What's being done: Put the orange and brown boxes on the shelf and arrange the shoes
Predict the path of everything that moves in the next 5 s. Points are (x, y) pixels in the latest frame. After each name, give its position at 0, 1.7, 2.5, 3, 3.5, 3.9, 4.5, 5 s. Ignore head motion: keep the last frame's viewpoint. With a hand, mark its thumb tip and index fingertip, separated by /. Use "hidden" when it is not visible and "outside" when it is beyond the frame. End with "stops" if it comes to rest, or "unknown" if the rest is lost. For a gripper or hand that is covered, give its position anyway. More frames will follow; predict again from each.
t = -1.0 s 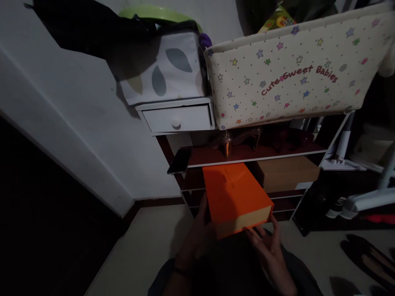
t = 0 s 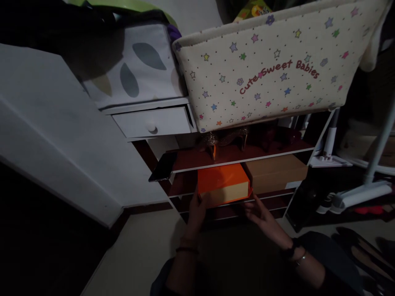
glittery gold high-heeled shoe: (212, 144) (212, 144) (209, 144) (206, 144) (200, 147) (195, 147) (200, 147) (202, 147)
glittery gold high-heeled shoe: (239, 137) (239, 137) (239, 137) (239, 137) (241, 138) (239, 139) (223, 144) (222, 144)
left hand: (208, 192)/(205, 185) (206, 185)/(204, 188) (213, 154)/(200, 149) (214, 146)/(201, 139) (208, 148)/(194, 141) (205, 152)/(189, 142) (208, 151)/(192, 140) (210, 153)/(192, 141)
right hand: (249, 211)/(252, 195) (293, 166)/(288, 166) (307, 164)/(307, 160) (262, 144)/(259, 137) (238, 143)/(243, 136) (232, 140)/(236, 135) (214, 143)/(218, 139) (218, 154)/(221, 142)

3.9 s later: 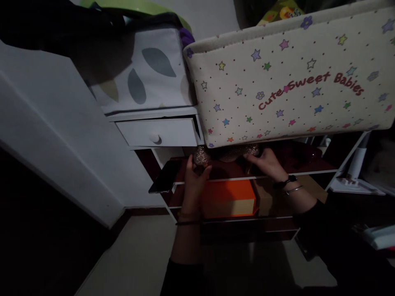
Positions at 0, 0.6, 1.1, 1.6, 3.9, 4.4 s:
glittery gold high-heeled shoe: (201, 158) (206, 159) stops
glittery gold high-heeled shoe: (249, 152) (232, 157) stops
dark red shoe: (310, 154) (310, 154) (310, 154) (310, 154) (291, 150) (283, 152)
left hand: (212, 166)/(195, 152) (215, 166)/(198, 151) (217, 167)/(199, 151) (217, 167)/(199, 150) (272, 159)/(256, 148) (267, 160)/(255, 153)
right hand: (243, 155)/(246, 149) (222, 158)/(227, 152) (226, 169)/(230, 154) (225, 168)/(229, 155) (277, 152)/(282, 144) (274, 157)/(277, 143)

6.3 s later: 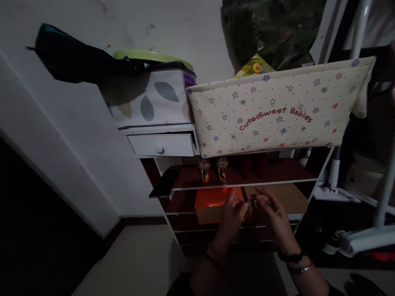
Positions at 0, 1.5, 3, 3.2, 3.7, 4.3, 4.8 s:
glittery gold high-heeled shoe: (204, 169) (204, 169) (204, 169) (204, 169) (204, 169) (217, 162) (219, 161)
glittery gold high-heeled shoe: (222, 169) (222, 169) (222, 169) (222, 169) (224, 162) (244, 160) (244, 160)
dark red shoe: (246, 167) (246, 167) (246, 167) (246, 167) (246, 167) (246, 167) (253, 170)
left hand: (249, 202)/(238, 185) (250, 288)/(216, 217) (173, 219)/(171, 233) (168, 222)/(166, 236) (162, 227)/(160, 240) (166, 225)/(164, 239) (172, 222)/(171, 236)
right hand: (260, 198)/(262, 189) (293, 273)/(297, 216) (275, 172)/(281, 156) (254, 181)/(244, 166) (230, 180)/(217, 169) (220, 181)/(210, 169) (247, 162)/(245, 162)

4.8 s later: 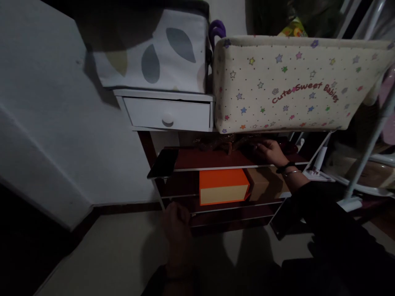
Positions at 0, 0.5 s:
dark red shoe: (262, 150) (271, 147)
left hand: (178, 202)/(179, 216) (192, 205)/(192, 203)
right hand: (255, 144)/(250, 144) (263, 199)/(269, 179)

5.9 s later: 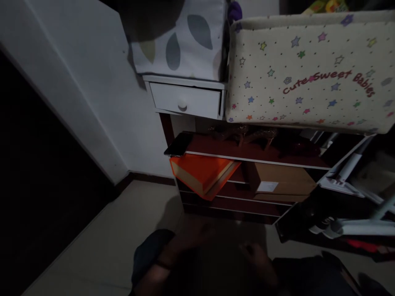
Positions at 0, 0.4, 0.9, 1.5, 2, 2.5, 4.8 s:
brown cardboard shoe box: (283, 182) (283, 182) (283, 182) (283, 182) (280, 180) (278, 182) (294, 216)
left hand: (214, 229)/(212, 227) (210, 181)/(216, 204) (208, 179)/(215, 202) (228, 180)/(229, 199) (248, 186)/(248, 191) (248, 188)/(252, 195) (256, 203)/(250, 190)

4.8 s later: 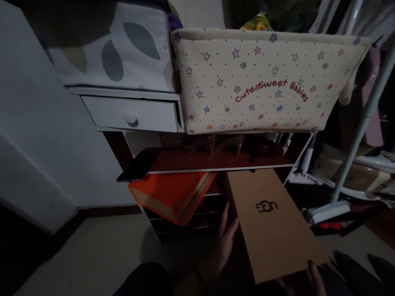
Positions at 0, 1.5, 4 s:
brown cardboard shoe box: (273, 220) (256, 184) (256, 187)
left hand: (235, 217)/(228, 203) (236, 194)/(230, 182) (136, 198)/(135, 194)
right hand: (303, 261)/(292, 242) (284, 197)/(276, 195) (193, 216)/(192, 206)

